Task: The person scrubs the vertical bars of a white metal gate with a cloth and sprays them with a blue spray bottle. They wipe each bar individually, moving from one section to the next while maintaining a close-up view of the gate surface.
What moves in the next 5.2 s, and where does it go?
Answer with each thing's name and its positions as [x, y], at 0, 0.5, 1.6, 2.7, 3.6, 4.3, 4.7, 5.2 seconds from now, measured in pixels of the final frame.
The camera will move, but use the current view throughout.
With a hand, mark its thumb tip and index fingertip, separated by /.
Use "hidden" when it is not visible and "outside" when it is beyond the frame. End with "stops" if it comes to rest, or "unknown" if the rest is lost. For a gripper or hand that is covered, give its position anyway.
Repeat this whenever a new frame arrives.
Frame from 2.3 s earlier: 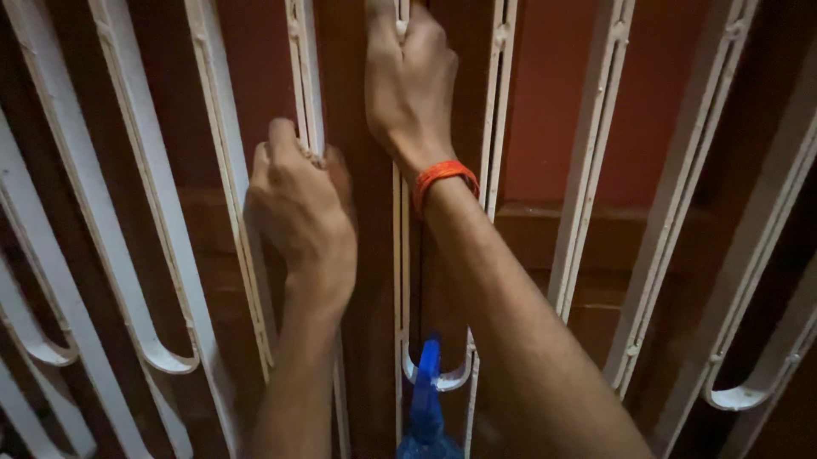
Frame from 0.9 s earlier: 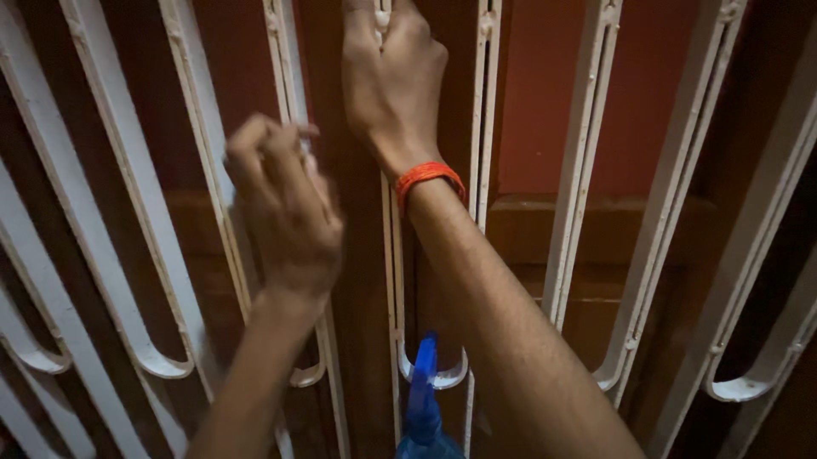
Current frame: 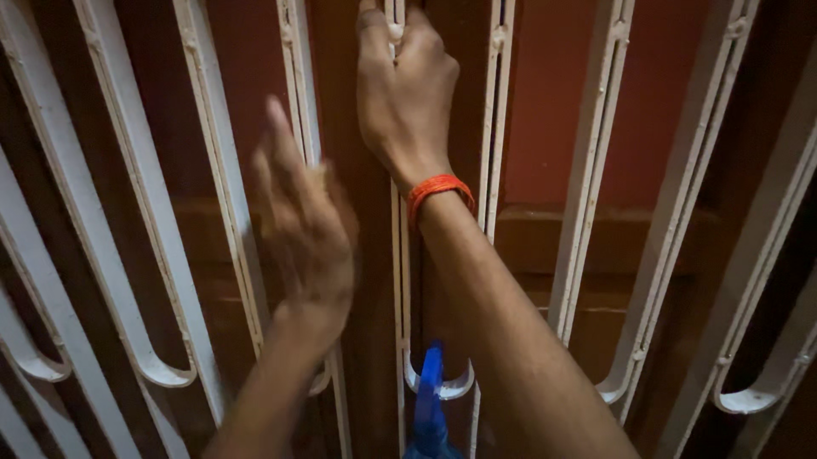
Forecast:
tan crumpled cloth: [319, 185] hidden [277, 61] [311, 142] [332, 338] [291, 56] [303, 79] [297, 91]
left hand: [310, 159]/[267, 125] [310, 51]/outside [309, 62]/[299, 81] [322, 124]/[288, 113] [352, 320]/[320, 290] [302, 67]/outside [323, 74]/[255, 15] [318, 86]/[283, 39]
right hand: outside/[378, 48] outside/[383, 55] [370, 48]/[373, 58] [386, 29]/[377, 34] [393, 32]/[382, 36] [374, 33]/[385, 42] [372, 32]/[383, 32] [385, 34]/[380, 35]

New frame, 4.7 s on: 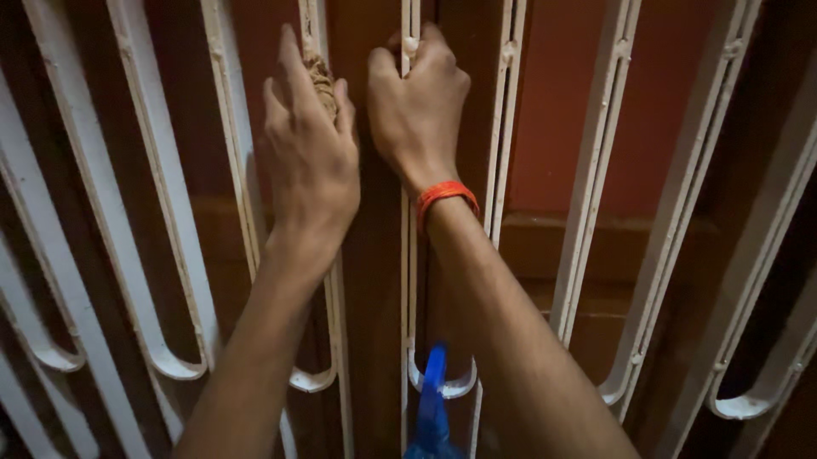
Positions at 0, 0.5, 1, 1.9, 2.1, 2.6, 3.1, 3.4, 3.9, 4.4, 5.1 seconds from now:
tan crumpled cloth: [320, 87] [314, 98] [303, 138] [328, 150] [328, 125] [329, 64] [340, 73] [342, 71] [351, 84] outside [274, 17]
left hand: [340, 83]/[279, 27] [334, 93]/[302, 49] [313, 126]/[330, 139] [332, 131]/[285, 88] [321, 43]/outside [341, 78]/[277, 4] [352, 75]/[297, 20] [350, 69]/[308, 18] [351, 100]/[314, 28] outside [290, 15]/outside
right hand: [387, 45]/[397, 44] [399, 47]/[394, 48] [401, 47]/[400, 54] [399, 47]/[395, 43] [394, 48]/[390, 47] [398, 45]/[396, 43] [400, 48]/[406, 49] [399, 45]/[407, 49] [406, 37]/[409, 43] [420, 29]/[419, 40] [436, 36]/[456, 21]

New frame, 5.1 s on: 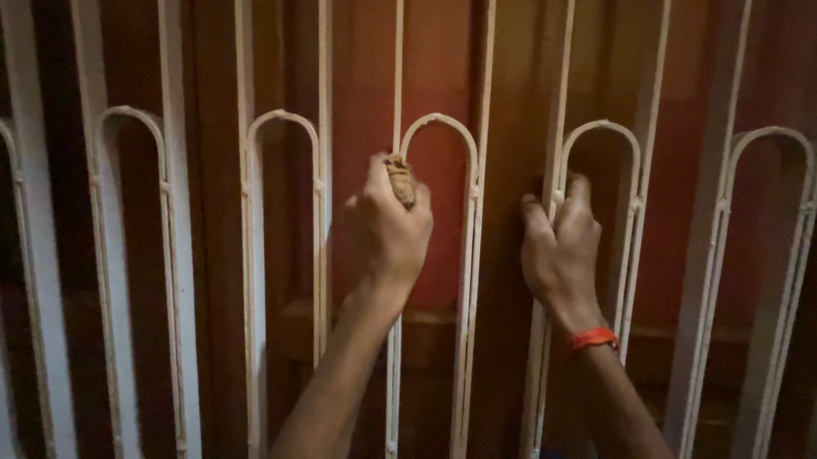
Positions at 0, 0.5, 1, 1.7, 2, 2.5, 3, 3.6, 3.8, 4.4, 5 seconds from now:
tan crumpled cloth: [401, 182] [393, 187] [390, 214] [385, 285] [420, 147] [411, 171] [402, 227] [395, 286] [393, 302] [388, 410] [392, 204]
left hand: [415, 181]/[401, 164] [424, 163]/[416, 200] [418, 202]/[415, 221] [404, 260]/[390, 263] [400, 153]/[405, 74] [395, 172]/[389, 117] [384, 232]/[419, 175] [427, 349]/[381, 342] [426, 391]/[384, 371] outside [405, 183]/[362, 134]
right hand: [533, 196]/[543, 182] [524, 193]/[543, 197] [530, 198]/[533, 196] [523, 204]/[530, 199] [525, 204]/[530, 198] [522, 207]/[531, 199] [517, 208]/[534, 182] [521, 210]/[528, 179] [523, 213]/[544, 174] [541, 204]/[550, 181] [545, 209]/[552, 175]

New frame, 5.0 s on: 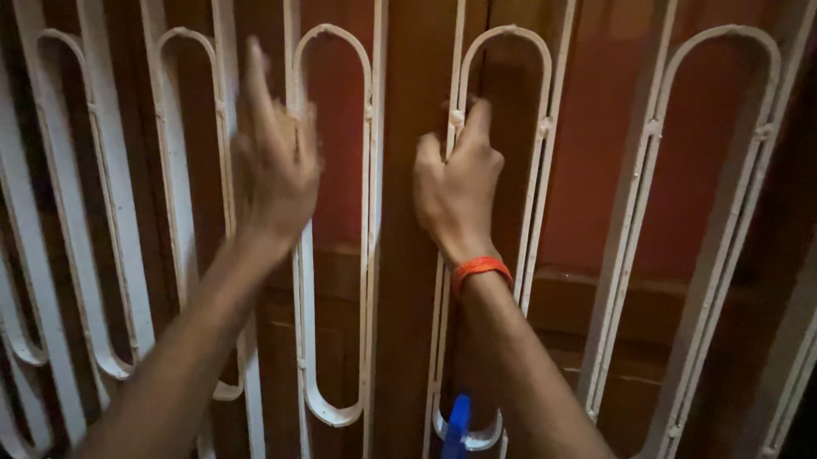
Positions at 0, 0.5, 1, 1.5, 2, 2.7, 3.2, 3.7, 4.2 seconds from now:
tan crumpled cloth: [288, 130] [287, 167] [300, 285] [310, 383] [304, 153] [349, 131] [379, 116] [372, 149] [359, 158]
left hand: [302, 109]/[246, 54] [312, 142]/[320, 180] [294, 257]/[313, 293] [302, 349]/[316, 358] [312, 141]/[273, 105] [324, 255]/[293, 212] [382, 102]/[338, 48] [382, 152]/[341, 102] [383, 150]/[375, 159]

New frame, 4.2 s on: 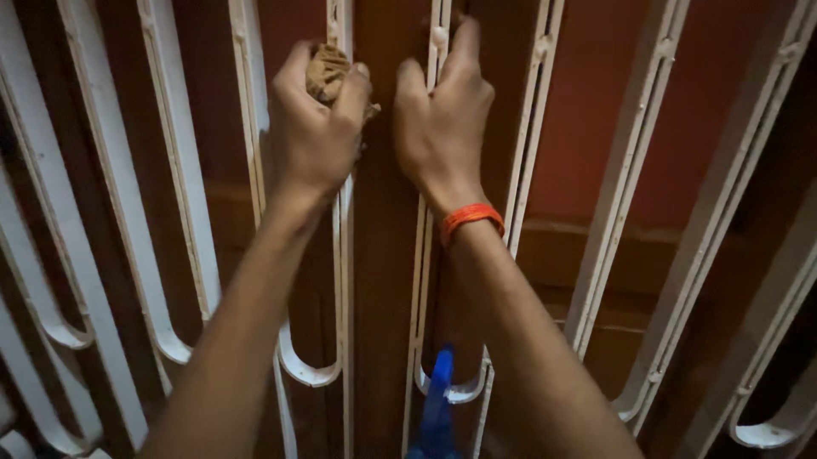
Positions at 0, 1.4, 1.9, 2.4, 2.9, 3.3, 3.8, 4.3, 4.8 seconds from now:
tan crumpled cloth: [329, 77] [347, 90] [349, 86] [352, 92] [353, 91] [374, 88] [350, 102] [333, 103] [277, 119]
blue spray bottle: [435, 421] [435, 421] [429, 425] [440, 426] [444, 448] [431, 424] [421, 364] [304, 413] outside
left hand: [359, 66]/[349, 79] [367, 75]/[359, 91] [368, 74]/[356, 87] [373, 76]/[360, 94] [370, 73]/[361, 83] [404, 96]/[364, 77] [389, 97]/[356, 59] [329, 75]/[328, 39] [282, 100]/[277, 67]
right hand: [418, 59]/[437, 16] [419, 360]/[485, 299] [425, 398]/[481, 361] [443, 395]/[468, 360] [432, 409]/[440, 348] [423, 378]/[416, 317] [423, 333]/[442, 295] [425, 319]/[440, 259] [382, 296]/[388, 249]

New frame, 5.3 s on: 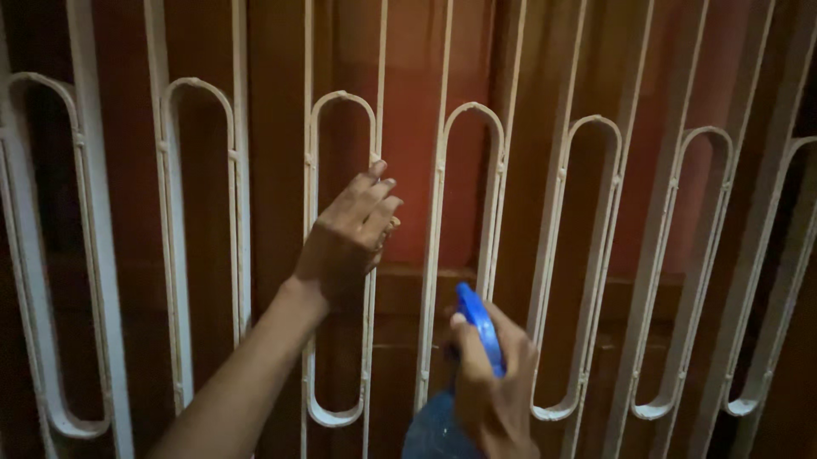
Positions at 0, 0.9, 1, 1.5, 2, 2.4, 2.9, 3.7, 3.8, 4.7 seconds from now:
tan crumpled cloth: [388, 229] [390, 222] [390, 220] [393, 222] [389, 221] [388, 232] [386, 247] [389, 255] stops
blue spray bottle: [454, 395] [447, 280] [444, 269] [482, 250] [513, 275] [528, 348] [528, 399] outside outside outside
left hand: [390, 214]/[392, 199] [390, 213]/[391, 196] [389, 213]/[390, 194] [393, 212]/[393, 195] [388, 212]/[388, 199] [391, 216]/[390, 205] [393, 229]/[390, 216] [393, 240]/[395, 232] [395, 240]/[395, 232] [393, 247]/[396, 239]
right hand: [462, 316]/[447, 326] [482, 181]/[458, 183] [487, 164]/[462, 166] [522, 126]/[498, 145] [546, 164]/[521, 192] [526, 297]/[527, 283] [528, 357]/[507, 356] [491, 458]/[497, 451] outside outside

